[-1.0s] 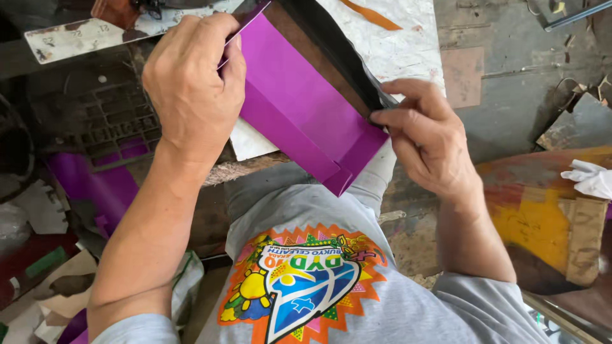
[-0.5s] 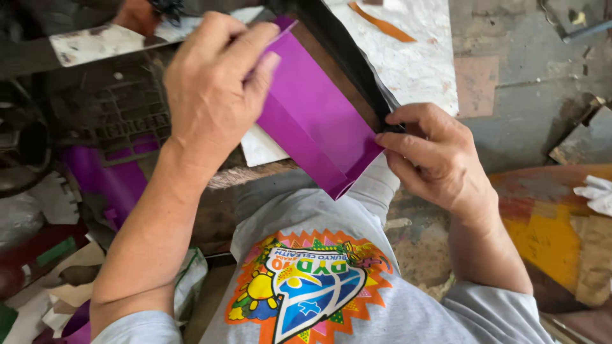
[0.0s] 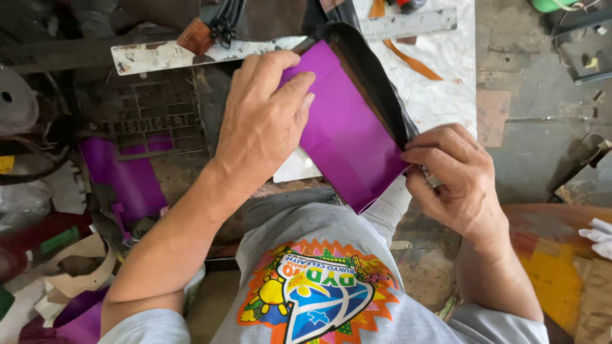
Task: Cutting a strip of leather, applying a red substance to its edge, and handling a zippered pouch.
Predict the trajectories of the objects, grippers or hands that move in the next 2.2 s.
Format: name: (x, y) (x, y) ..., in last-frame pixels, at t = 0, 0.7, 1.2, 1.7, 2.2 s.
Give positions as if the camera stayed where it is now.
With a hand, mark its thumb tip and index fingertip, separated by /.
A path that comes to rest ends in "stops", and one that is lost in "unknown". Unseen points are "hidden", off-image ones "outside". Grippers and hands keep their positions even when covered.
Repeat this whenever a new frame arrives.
purple folded plastic insert: (342, 128) (343, 123) (353, 124) (357, 122) (360, 120)
black and brown leather pouch piece: (376, 83) (378, 77) (387, 82) (393, 86) (396, 85)
left hand: (307, 91)/(308, 73) (308, 76)/(314, 66) (319, 80)/(323, 68) (320, 81)/(326, 71) (322, 82)/(329, 72)
right hand: (418, 161)/(403, 162) (413, 164)/(408, 168) (422, 163)/(412, 165) (426, 168)/(417, 164) (425, 163)/(417, 163)

